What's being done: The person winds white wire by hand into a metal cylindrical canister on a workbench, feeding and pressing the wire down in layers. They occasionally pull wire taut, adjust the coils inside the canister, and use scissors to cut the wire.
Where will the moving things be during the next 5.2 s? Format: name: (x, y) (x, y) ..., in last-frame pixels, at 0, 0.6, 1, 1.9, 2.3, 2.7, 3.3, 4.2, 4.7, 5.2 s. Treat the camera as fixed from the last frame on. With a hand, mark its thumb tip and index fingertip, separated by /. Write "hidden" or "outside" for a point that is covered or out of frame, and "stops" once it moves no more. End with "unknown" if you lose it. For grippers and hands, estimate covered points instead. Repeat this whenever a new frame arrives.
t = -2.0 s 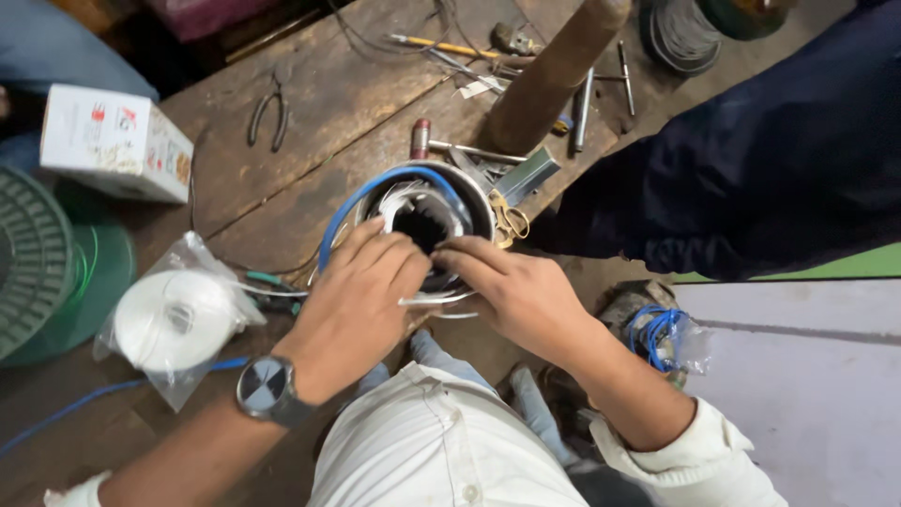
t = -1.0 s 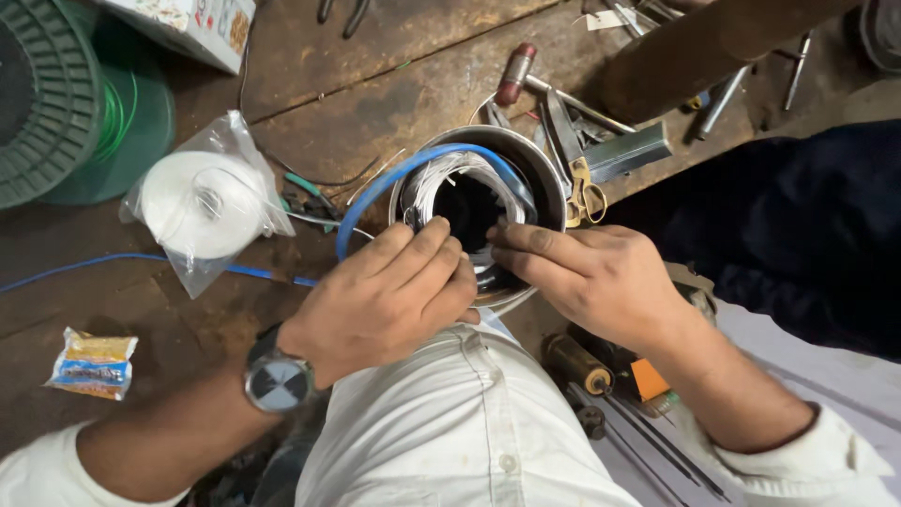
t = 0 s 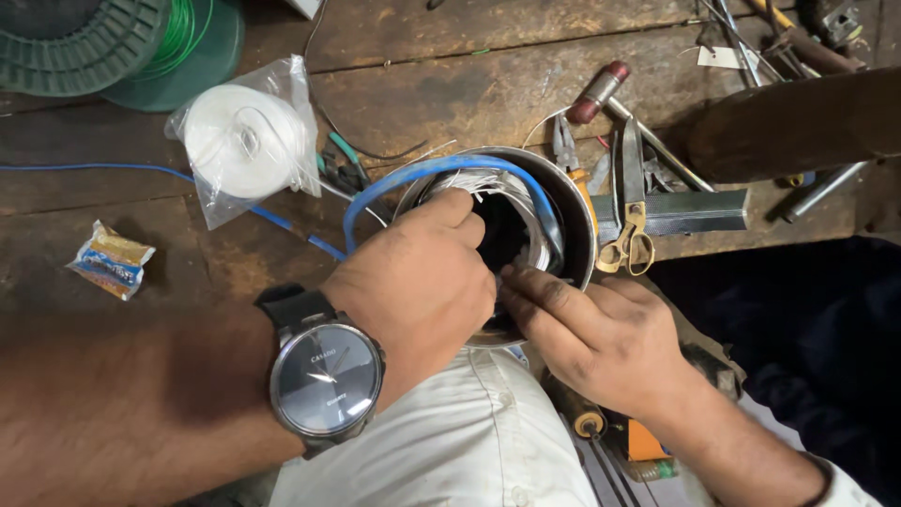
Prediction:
metal cylindrical canister with white windings and blue lead: (510, 239) (501, 237) (505, 244) (455, 222) (470, 214) (484, 222) (485, 225) (498, 229) (492, 224) (490, 228)
white binding tape strip: (352, 200) (751, 335) (638, 324) (510, 268) (337, 186) (350, 197) (362, 201) (353, 192) (503, 371) (502, 370)
left hand: (449, 314)/(428, 308) (461, 361)/(460, 270) (459, 358)/(446, 287) (446, 334)/(415, 257) (406, 319)/(386, 279) (421, 263)/(435, 265) (414, 285)/(409, 267) (406, 323)/(434, 280) (414, 328)/(437, 281) (414, 326)/(437, 280)
right hand: (532, 312)/(511, 289) (696, 332)/(696, 318) (666, 327)/(661, 300) (564, 278)/(543, 235) (545, 269)/(524, 226) (538, 297)/(517, 251) (524, 310)/(517, 289) (506, 300)/(515, 306) (499, 289)/(507, 284) (507, 290)/(517, 292)

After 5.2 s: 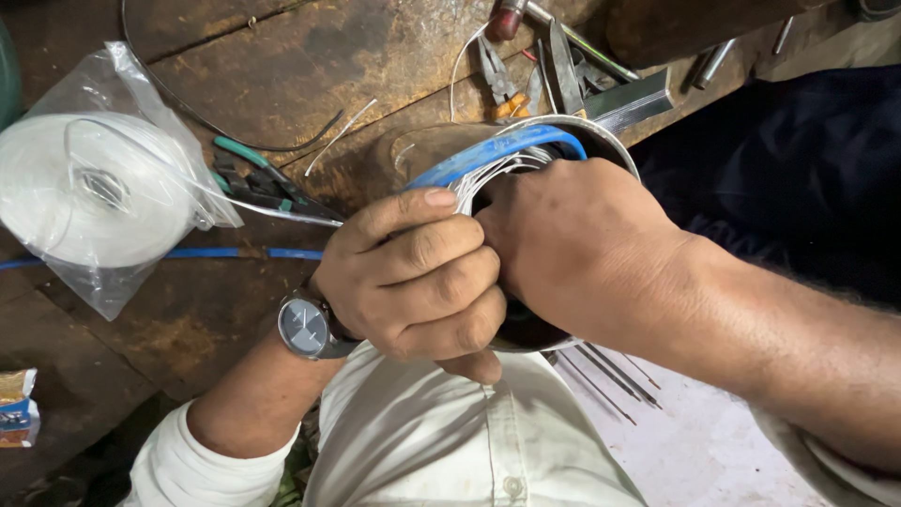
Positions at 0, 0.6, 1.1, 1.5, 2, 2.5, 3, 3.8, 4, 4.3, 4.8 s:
metal cylindrical canister with white windings and blue lead: (504, 208) (506, 210) (507, 206) (509, 207) (489, 208) (484, 203) (550, 262) (536, 253) (555, 270) (560, 270) (549, 268)
white binding tape strip: (560, 345) (562, 353) (563, 357) (577, 354) (338, 259) (339, 255) (537, 394) (595, 317) outside (798, 411) (699, 351)
left hand: (496, 361)/(483, 293) (503, 351)/(496, 323) (514, 349)/(500, 323) (519, 353)/(523, 341) (551, 375)/(535, 348) (533, 355)/(528, 341) (507, 373)/(545, 339) (456, 391)/(470, 358) (509, 418)/(524, 379) (480, 370)/(527, 346) (478, 368)/(533, 339)
right hand: (532, 263)/(539, 261) (515, 261)/(518, 259) (531, 265)/(537, 261) (523, 269)/(511, 266) (501, 263)/(495, 253) (497, 250)/(491, 238) (557, 317)/(535, 276) (589, 384)/(562, 359) outside outside (859, 285)/(874, 281)

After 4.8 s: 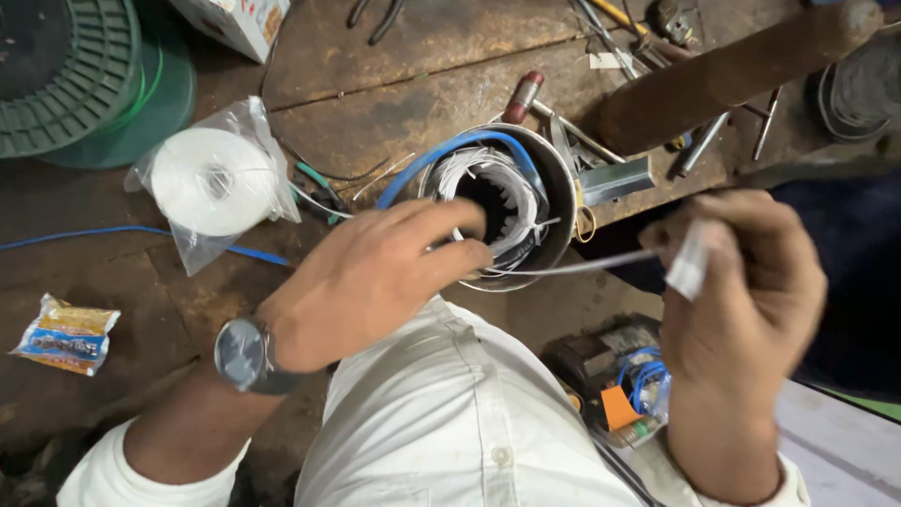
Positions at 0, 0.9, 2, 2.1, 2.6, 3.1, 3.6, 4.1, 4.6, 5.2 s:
metal cylindrical canister with white windings and blue lead: (493, 204) (482, 198) (482, 212) (482, 212) (481, 203) (480, 201) (480, 202) (480, 201) (481, 197) (470, 188)
white binding tape strip: (591, 265) (491, 285) (495, 307) (497, 308) (499, 312) (515, 297) (514, 290) (511, 300) (523, 313) (358, 200)
left hand: (441, 277)/(480, 255) (442, 306)/(455, 288) (440, 312)/(473, 288) (443, 311)/(474, 287) (454, 289)/(467, 268) (504, 265)/(498, 251) (495, 259)/(494, 237) (471, 287)/(486, 252) (479, 295)/(494, 283) (503, 295)/(498, 300)
right hand: (692, 219)/(697, 213) (525, 241)/(494, 193) (502, 243)/(513, 249) (504, 243)/(512, 246) (500, 240)/(506, 246) (511, 249)/(519, 249) (509, 254)/(520, 255) (499, 247)/(515, 253) (502, 245)/(502, 251) (507, 233)/(508, 233)

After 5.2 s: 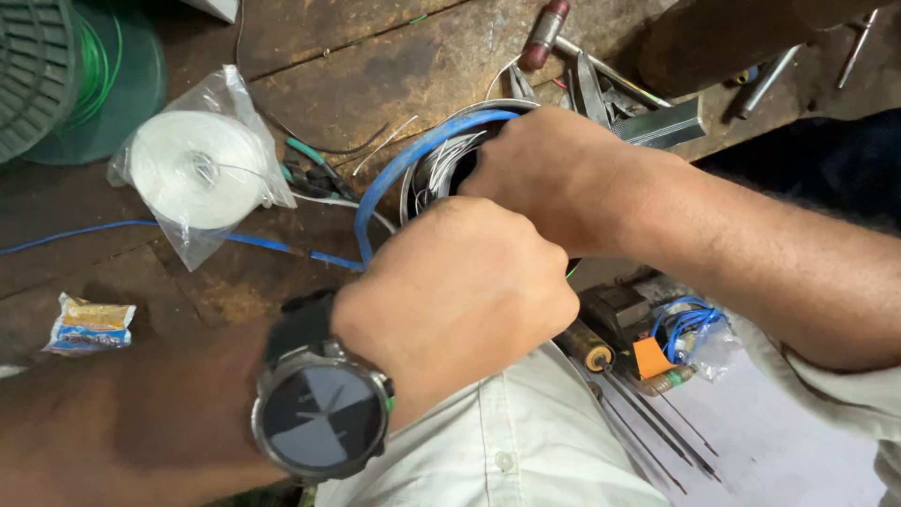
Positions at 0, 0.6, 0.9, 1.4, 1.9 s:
metal cylindrical canister with white windings and blue lead: (472, 176) (466, 168) (468, 171) (482, 193) (480, 192)
white binding tape strip: (338, 201) (343, 205) (341, 206) (524, 311) (533, 311)
left hand: (511, 311)/(505, 317) (523, 303)/(519, 311) (511, 310)/(500, 316) (463, 342)/(489, 295) (466, 337)/(483, 285)
right hand: (519, 224)/(521, 222) (518, 216)/(517, 216) (526, 223)/(531, 216) (513, 221)/(514, 224) (520, 238)/(518, 244)

